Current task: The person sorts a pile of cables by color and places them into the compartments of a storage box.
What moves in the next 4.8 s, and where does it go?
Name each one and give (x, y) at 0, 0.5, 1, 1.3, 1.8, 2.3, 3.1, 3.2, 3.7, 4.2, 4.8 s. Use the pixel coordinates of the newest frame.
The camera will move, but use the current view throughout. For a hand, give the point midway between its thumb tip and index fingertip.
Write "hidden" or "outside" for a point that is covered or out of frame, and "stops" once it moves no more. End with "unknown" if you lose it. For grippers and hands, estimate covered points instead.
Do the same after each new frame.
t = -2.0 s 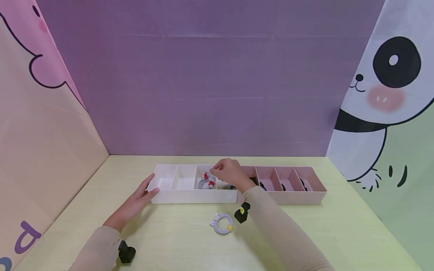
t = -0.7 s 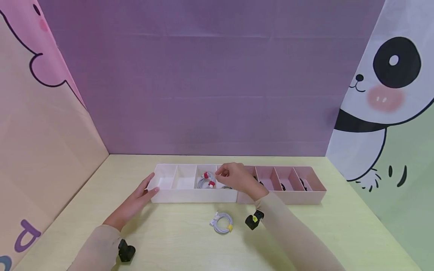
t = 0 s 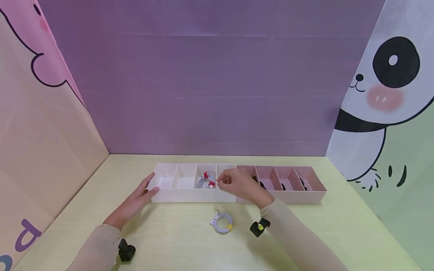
right hand: (212, 183) (215, 190) (218, 196) (219, 199) (220, 206) (221, 212) (220, 215) (220, 215) (220, 214) (221, 211) (217, 207)

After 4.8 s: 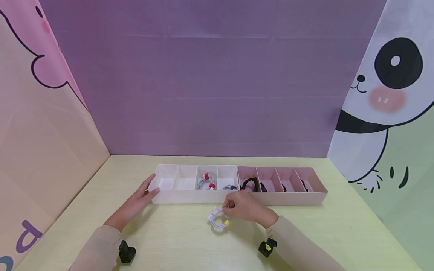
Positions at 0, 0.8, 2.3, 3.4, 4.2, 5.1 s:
coiled white cable with yellow tie: (220, 221) (215, 212) (199, 192) (193, 181) (189, 180) (186, 179)
right hand: (218, 208) (215, 201) (201, 184) (194, 174) (191, 173) (187, 172)

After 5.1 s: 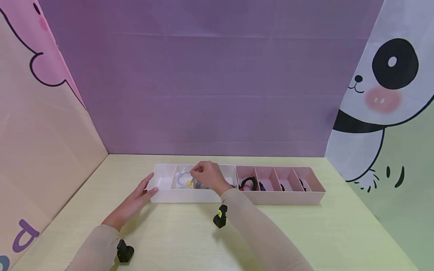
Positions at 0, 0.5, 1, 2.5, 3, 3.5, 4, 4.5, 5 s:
right hand: (186, 172) (186, 173) (189, 173) (205, 186) (212, 190) (223, 194) (238, 195) (250, 195) (266, 193)

